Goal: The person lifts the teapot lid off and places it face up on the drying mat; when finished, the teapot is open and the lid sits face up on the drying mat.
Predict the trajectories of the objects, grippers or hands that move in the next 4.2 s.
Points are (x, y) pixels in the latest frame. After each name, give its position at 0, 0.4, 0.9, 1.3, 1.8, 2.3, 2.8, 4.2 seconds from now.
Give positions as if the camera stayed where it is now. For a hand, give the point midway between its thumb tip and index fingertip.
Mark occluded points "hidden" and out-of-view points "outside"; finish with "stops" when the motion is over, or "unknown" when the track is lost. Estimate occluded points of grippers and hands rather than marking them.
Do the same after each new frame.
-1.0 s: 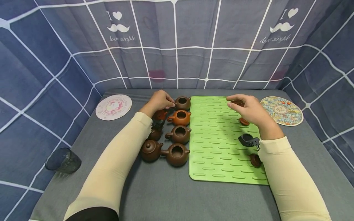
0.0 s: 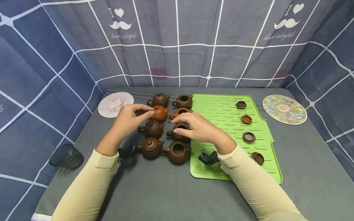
dark brown teapot lid: (150, 144) (150, 144) (150, 144) (149, 144) (149, 145) (148, 145) (148, 147) (223, 143)
left hand: (152, 111) (139, 130) (137, 149) stops
right hand: (172, 127) (152, 137) (148, 141) (146, 144) (144, 145) (142, 145) (145, 146) (220, 144)

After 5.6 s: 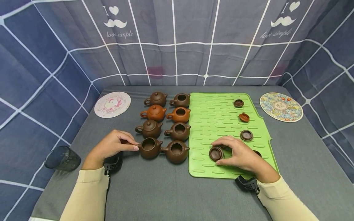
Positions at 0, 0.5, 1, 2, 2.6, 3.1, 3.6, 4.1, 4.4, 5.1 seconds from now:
dark brown teapot lid: (150, 125) (150, 125) (150, 125) (150, 125) (149, 125) (148, 125) (145, 128) (161, 121) (168, 120) (206, 119)
left hand: (135, 149) (135, 149) (135, 138) (138, 128) stops
right hand: (214, 156) (214, 155) (211, 141) (150, 123) (143, 125) (143, 125) (138, 128) (149, 123) (166, 119) (203, 120)

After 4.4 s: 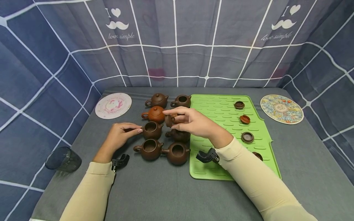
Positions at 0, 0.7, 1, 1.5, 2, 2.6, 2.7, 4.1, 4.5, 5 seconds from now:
dark brown teapot lid: (170, 121) (207, 120) (215, 127) (214, 133) stops
right hand: (167, 120) (204, 122) (212, 128) (211, 135) (212, 134) (214, 134) (214, 134) (174, 114) (161, 108) (151, 108)

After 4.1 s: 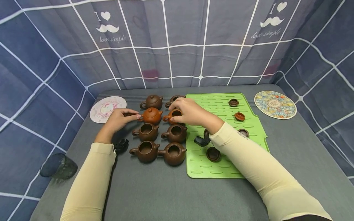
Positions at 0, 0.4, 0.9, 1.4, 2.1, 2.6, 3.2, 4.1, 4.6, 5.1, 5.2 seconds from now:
orange clay teapot lid: (152, 113) (152, 113) (149, 113) (149, 113) (145, 110) (149, 101) (192, 94) (205, 118) stops
right hand: (169, 115) (155, 109) (146, 110) (145, 110) (141, 108) (146, 94) (189, 94) (204, 119) (205, 119) (205, 116) (204, 114)

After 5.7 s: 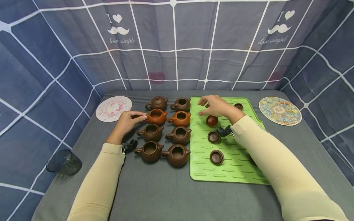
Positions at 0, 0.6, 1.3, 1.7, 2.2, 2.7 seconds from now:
dark brown teapot lid: (158, 100) (158, 100) (158, 100) (157, 100) (156, 100) (152, 96)
left hand: (144, 116) (139, 109) (148, 104) stops
right hand: (198, 109) (174, 102) (157, 97) (156, 97) (154, 98) (149, 93)

